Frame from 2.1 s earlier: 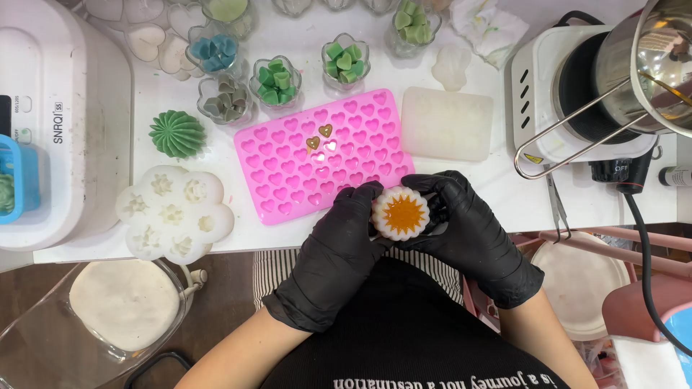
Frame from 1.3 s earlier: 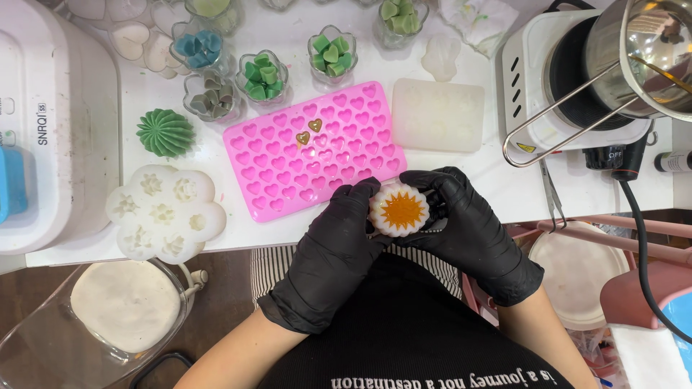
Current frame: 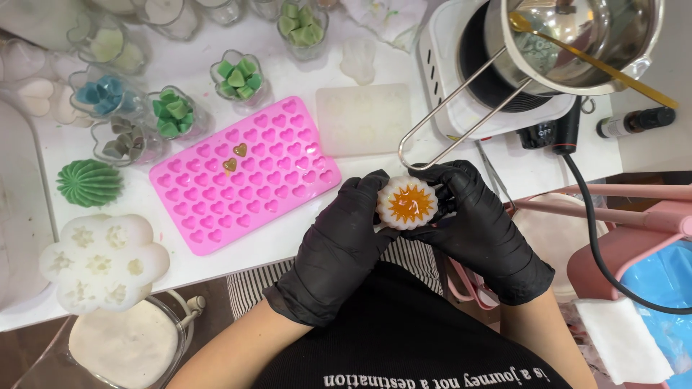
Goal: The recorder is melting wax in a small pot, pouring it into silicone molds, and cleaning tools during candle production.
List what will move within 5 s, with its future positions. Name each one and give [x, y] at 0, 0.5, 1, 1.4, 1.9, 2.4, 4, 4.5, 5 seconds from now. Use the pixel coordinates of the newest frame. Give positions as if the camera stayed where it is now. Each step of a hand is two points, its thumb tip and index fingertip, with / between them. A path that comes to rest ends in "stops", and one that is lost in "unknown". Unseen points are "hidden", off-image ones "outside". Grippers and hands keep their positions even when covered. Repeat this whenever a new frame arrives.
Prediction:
white ribbed mold with orange wax: [408, 202] [437, 194] [451, 190] [455, 191] [456, 191] [456, 189] [471, 184] stops
curved metal tweezers: [496, 178] hidden hidden hidden hidden hidden hidden [260, 213] [259, 201]
left hand: [390, 231]/[385, 176] [422, 222]/[418, 167] [435, 219]/[436, 160] [442, 219]/[440, 159] [440, 219]/[439, 159] [441, 222]/[437, 151] [227, 273]/[217, 265] [233, 257]/[223, 239] [239, 253]/[229, 232]
right hand: [408, 231]/[419, 176] [437, 224]/[451, 161] [450, 224]/[468, 158] [452, 224]/[474, 161] [452, 225]/[478, 162] [459, 230]/[487, 162] unknown

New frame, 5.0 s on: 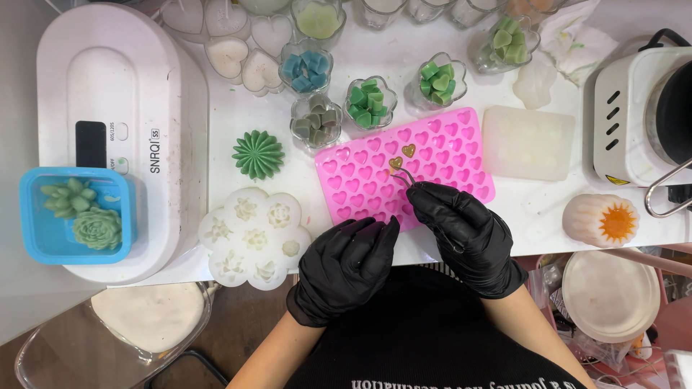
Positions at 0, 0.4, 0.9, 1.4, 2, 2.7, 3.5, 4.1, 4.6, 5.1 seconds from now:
curved metal tweezers: [419, 194] [418, 192] [420, 191] [422, 186] [420, 184] [420, 184] [415, 184] [520, 251] outside hidden
left hand: [381, 241]/[394, 220] [381, 237]/[395, 218] [381, 238]/[395, 219] [383, 240]/[397, 219] [382, 237]/[395, 218] [382, 238]/[396, 218] [382, 236]/[398, 219] [476, 279]/[467, 237] [500, 302]/[509, 286] [455, 248]/[464, 239]
right hand: [423, 215]/[416, 193] [426, 215]/[414, 192] [427, 214]/[417, 190] [429, 208]/[419, 185] [421, 205]/[416, 184] [423, 208]/[414, 186] [429, 210]/[408, 187] [516, 236]/[503, 228] [659, 337]/[666, 329] outside

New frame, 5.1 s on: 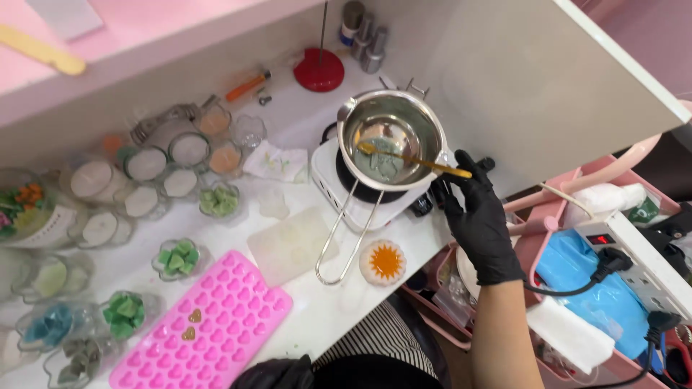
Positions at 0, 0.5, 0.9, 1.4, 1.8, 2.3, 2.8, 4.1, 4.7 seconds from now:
steel melting pot with wire handle: [391, 140] [391, 140] [391, 140] [402, 143] [399, 144] [400, 143] [398, 145] [415, 114] [415, 114]
long gold spoon: [416, 161] [413, 142] [428, 143] [480, 161] [470, 164] [460, 167] [474, 167] [413, 160] [413, 160]
left hand: [308, 354]/[303, 344] [295, 347]/[296, 326] [383, 260]/[326, 197] [392, 253]/[390, 242] [392, 255]/[390, 243] [390, 258]/[385, 243] [391, 258]/[389, 244] [312, 270]/[310, 239] [256, 331]/[248, 311]
right hand: [449, 194]/[452, 167] [446, 139]/[455, 123] [453, 141]/[444, 133] [505, 152]/[501, 148] [494, 160]/[489, 155] [486, 166]/[483, 159] [500, 161]/[497, 159] [512, 169]/[495, 160] [456, 306]/[444, 298]

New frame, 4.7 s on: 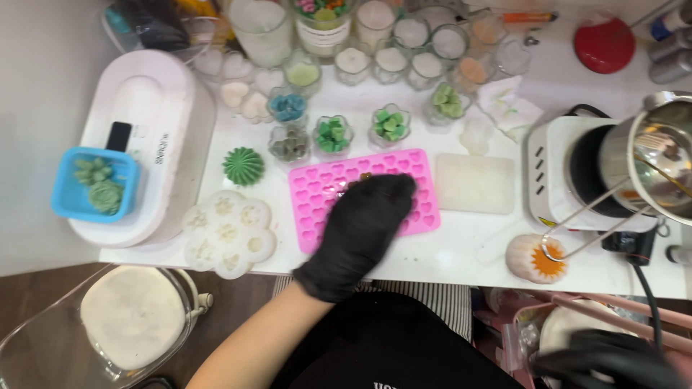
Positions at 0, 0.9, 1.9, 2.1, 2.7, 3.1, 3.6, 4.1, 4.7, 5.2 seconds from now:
steel melting pot with wire handle: [655, 159] [655, 159] [655, 159] [655, 159] [655, 159] [655, 159] [655, 159] [655, 159] [636, 206] [590, 204]
long gold spoon: [665, 176] [665, 176] [665, 176] [665, 176] [665, 176] [665, 176] [665, 176] [665, 176] [665, 176] outside
glass cup of grey wax hearts: [290, 143] [314, 149] [331, 129] stops
glass cup of mixed green wax hearts: [390, 125] [398, 108] [405, 115] stops
left hand: [404, 207]/[409, 189] [307, 173]/[300, 131] [283, 196]/[282, 194] [297, 190]/[285, 193] [296, 185]/[283, 165] [220, 181]/[203, 158] [295, 253]/[263, 212] [280, 262]/[278, 225] [636, 254]/[617, 246] [588, 276]/[588, 270]
right hand: [555, 342]/[546, 327] [374, 149]/[386, 121] [437, 203]/[437, 188] [440, 204]/[445, 190] [428, 224]/[431, 210] [444, 237]/[444, 220] [431, 250]/[431, 239] [624, 351]/[644, 347] outside outside

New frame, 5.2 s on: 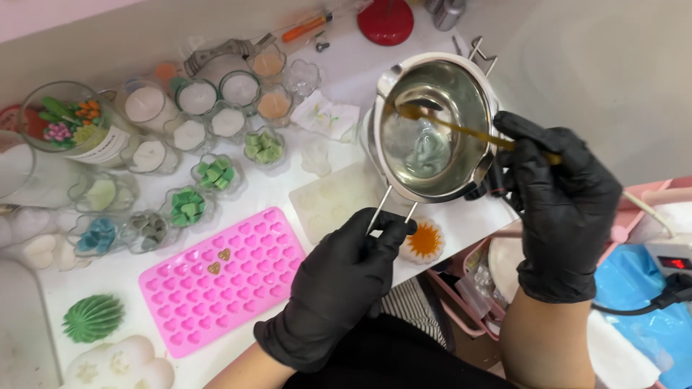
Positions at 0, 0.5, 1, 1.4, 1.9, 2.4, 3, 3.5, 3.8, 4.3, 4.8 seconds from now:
steel melting pot with wire handle: [435, 130] [363, 146] [340, 155] [325, 148] [312, 157] [314, 160] [315, 161] [320, 162] [323, 159] stops
long gold spoon: [479, 134] [449, 177] [419, 173] [403, 169] [402, 173] [392, 187] [392, 185] [403, 180] [403, 181] [389, 181] [389, 179]
left hand: [402, 233]/[407, 222] [338, 269]/[333, 259] [324, 273]/[316, 263] [303, 260]/[294, 256] [285, 258]/[274, 253] [283, 254]/[268, 254] stops
right hand: [515, 152]/[517, 124] [501, 184]/[490, 178] [468, 166]/[453, 167] [447, 162]/[432, 164] [439, 179]/[435, 174] [420, 194]/[418, 183] [420, 195]/[420, 185] [433, 188]/[431, 175] [437, 188]/[434, 175] [419, 195]/[418, 180] [419, 200]/[421, 177]

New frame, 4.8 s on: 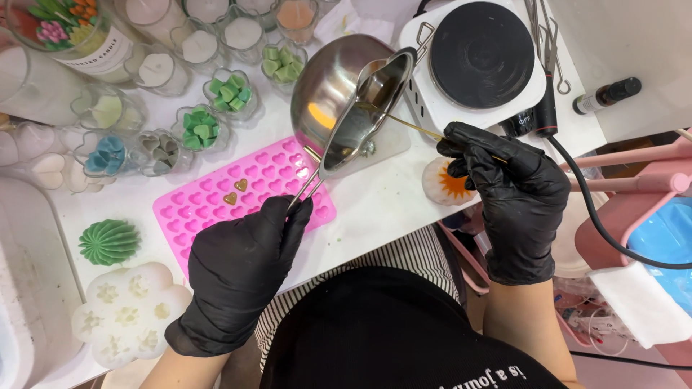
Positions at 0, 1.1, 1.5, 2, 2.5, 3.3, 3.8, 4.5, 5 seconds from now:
steel melting pot with wire handle: [353, 100] [331, 95] [323, 76] [328, 77] [333, 75] [341, 77] [342, 72] [346, 75] [328, 65]
long gold spoon: [432, 134] [428, 130] [423, 120] [413, 122] stops
left hand: [303, 213]/[287, 209] [295, 203]/[282, 205] [290, 194]/[275, 194] [290, 191]/[269, 193] [290, 191]/[270, 192] [293, 191]/[270, 197] [293, 191]/[271, 195] [296, 192]/[274, 193] [289, 188]/[272, 189]
right hand: [467, 161]/[472, 133] [465, 152]/[463, 126] [457, 148]/[457, 118] [446, 157]/[448, 122] [444, 161]/[445, 124] stops

